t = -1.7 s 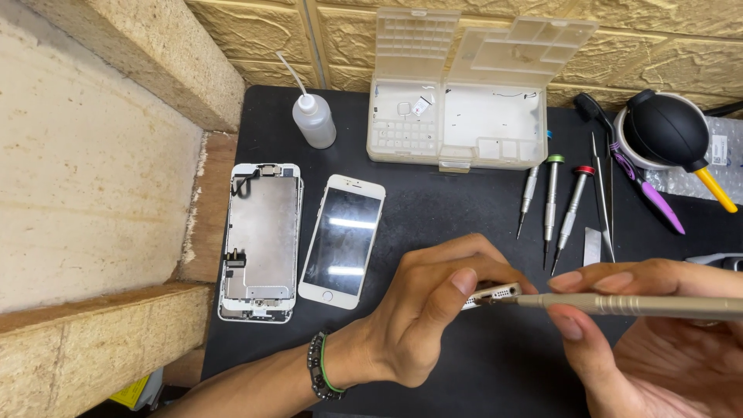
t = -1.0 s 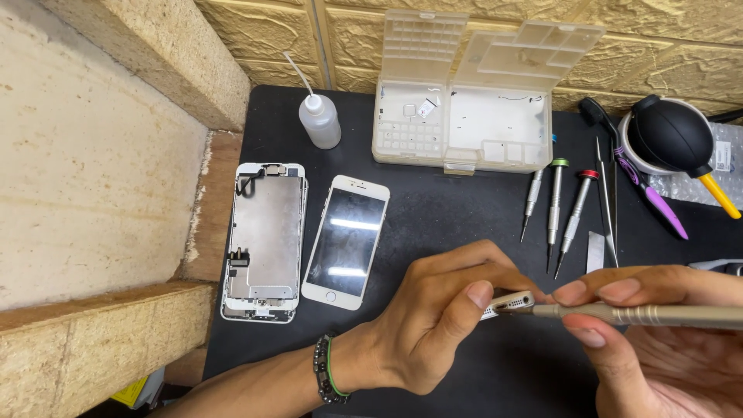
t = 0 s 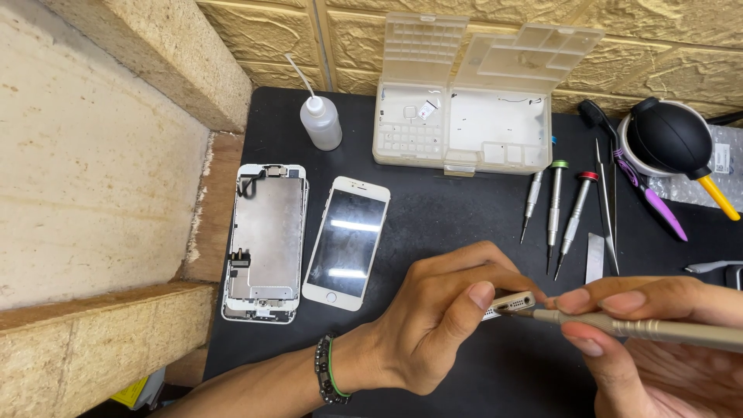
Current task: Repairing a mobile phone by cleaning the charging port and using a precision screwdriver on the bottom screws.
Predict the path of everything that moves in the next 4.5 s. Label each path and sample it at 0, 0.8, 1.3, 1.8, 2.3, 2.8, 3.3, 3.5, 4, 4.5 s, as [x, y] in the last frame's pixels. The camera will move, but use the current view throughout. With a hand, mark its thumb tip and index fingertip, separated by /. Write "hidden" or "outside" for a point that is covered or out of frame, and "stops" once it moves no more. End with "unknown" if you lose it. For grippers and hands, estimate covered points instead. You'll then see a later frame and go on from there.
silver precision screwdriver with black cap: [641, 329] [641, 325] [636, 318] [642, 317] [640, 310] [640, 298] [641, 305] [641, 303] [642, 305] [642, 316]
right hand: [571, 307]/[611, 306] [557, 302]/[583, 307] [557, 300]/[623, 301] [577, 300]/[607, 297] [590, 302]/[591, 290] [587, 298]/[620, 283] [590, 302]/[626, 290] [587, 300]/[627, 287] [585, 302]/[625, 286] [564, 298]/[609, 297]

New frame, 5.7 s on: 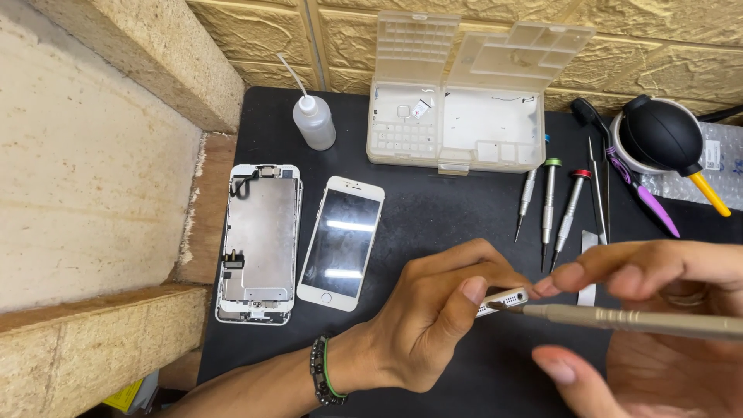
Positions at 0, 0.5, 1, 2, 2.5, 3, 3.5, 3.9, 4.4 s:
silver precision screwdriver with black cap: [630, 320] [631, 303] [630, 301] [628, 285] [628, 286] [626, 285] [624, 302] [626, 292] [625, 288]
right hand: [533, 352]/[633, 279] [579, 308]/[590, 286] [566, 290]/[610, 281] [562, 286]/[591, 276] [571, 289]/[584, 276] [569, 283]/[603, 276] [556, 302]/[634, 276] [580, 287]/[614, 278] [563, 289]/[585, 280]

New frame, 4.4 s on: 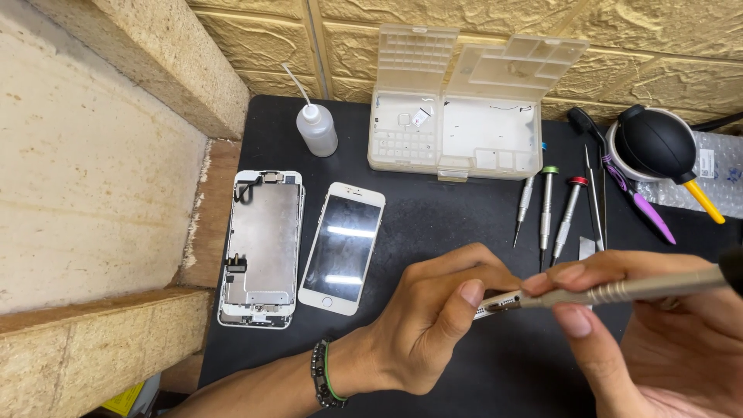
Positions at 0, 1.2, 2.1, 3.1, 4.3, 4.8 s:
left hand: [471, 286]/[526, 293] [471, 287]/[524, 294] [478, 287]/[530, 298] [521, 306]/[508, 295] [516, 298]/[498, 295] [511, 300]/[493, 297]
right hand: [559, 292]/[579, 284] [572, 291]/[575, 284] [580, 299]/[573, 295] [569, 289]/[608, 280] [558, 285]/[613, 270] [549, 288]/[611, 270]

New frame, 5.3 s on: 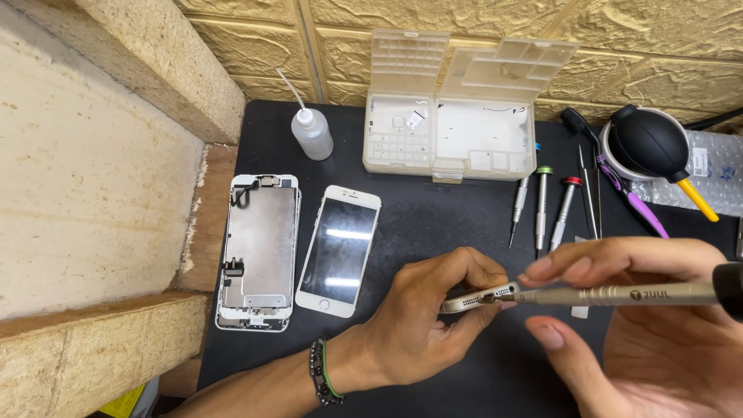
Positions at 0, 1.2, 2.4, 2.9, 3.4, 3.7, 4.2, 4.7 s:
small white and silver smartphone: [481, 298] [481, 298] [439, 263] [441, 265] [440, 266] [442, 269] [446, 271] [450, 273]
silver precision screwdriver with black cap: [608, 295] [632, 273] [604, 182] [543, 208] [539, 134] [517, 122] [581, 158] [625, 221]
left hand: [506, 300]/[485, 298] [514, 303]/[496, 297] [511, 274]/[501, 247] [510, 274]/[474, 233] [507, 271]/[470, 252] [509, 279]/[469, 252] [513, 278]/[480, 259] [512, 274]/[482, 260]
right hand: [531, 309]/[596, 276] [577, 266]/[603, 263] [618, 202]/[598, 142] [517, 275]/[493, 259] [486, 173]/[487, 159] [462, 161]/[465, 145] [609, 169]/[594, 149] [636, 230]/[656, 198]

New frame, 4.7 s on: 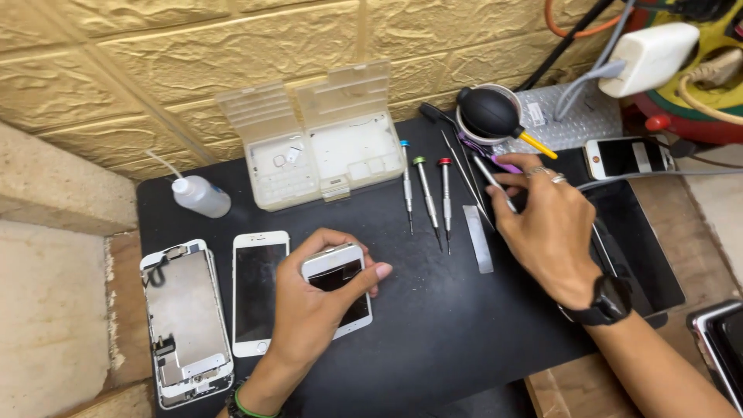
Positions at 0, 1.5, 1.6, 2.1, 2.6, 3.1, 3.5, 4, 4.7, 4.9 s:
silver precision screwdriver with black cap: [493, 183] [466, 185] stops
thin flat metal pry blade: [478, 239] [478, 216] [461, 199] [420, 240] [419, 242] [400, 253] [396, 259] [398, 260] [396, 278] [395, 279]
left hand: [389, 264]/[362, 262] [387, 276]/[386, 267] [383, 274]/[383, 269] [322, 259]/[369, 248] [318, 257]/[368, 250] [320, 260]/[367, 251] [323, 262]/[369, 255] [327, 261]/[370, 253] [333, 277]/[370, 267] [334, 278]/[376, 274]
right hand: [496, 189]/[501, 159] [497, 237]/[468, 194] [479, 225]/[442, 187] [420, 238]/[405, 236] [400, 237]/[399, 231] [399, 246]/[394, 241] [390, 254]/[388, 248] [390, 256]/[392, 253] [407, 262]/[391, 259] [403, 282]/[382, 268]

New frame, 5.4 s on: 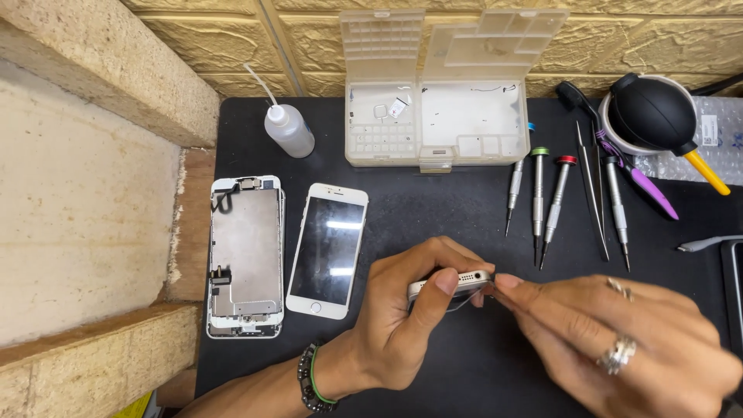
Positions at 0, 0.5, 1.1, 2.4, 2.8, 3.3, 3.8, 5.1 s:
small white and silver smartphone: [457, 287] [464, 304] [456, 299] [462, 316] [458, 307] [457, 301] [455, 306] [456, 300]
thin flat metal pry blade: [495, 287] [504, 305] [499, 295] [502, 317] [502, 301] [504, 303] [497, 306] [496, 296]
left hand: [450, 274]/[487, 278] [459, 293]/[494, 301] [423, 294]/[496, 294] [435, 316]/[494, 305] [429, 306]/[492, 299] [425, 300]/[492, 291] [425, 310]/[488, 295] [432, 293]/[485, 292]
right hand: [496, 291]/[511, 284] [520, 319]/[504, 287] [517, 300]/[509, 287] [528, 328]/[501, 303] [510, 315]/[505, 291] [508, 302]/[511, 304] [502, 292]/[506, 313] [501, 310]/[504, 293]

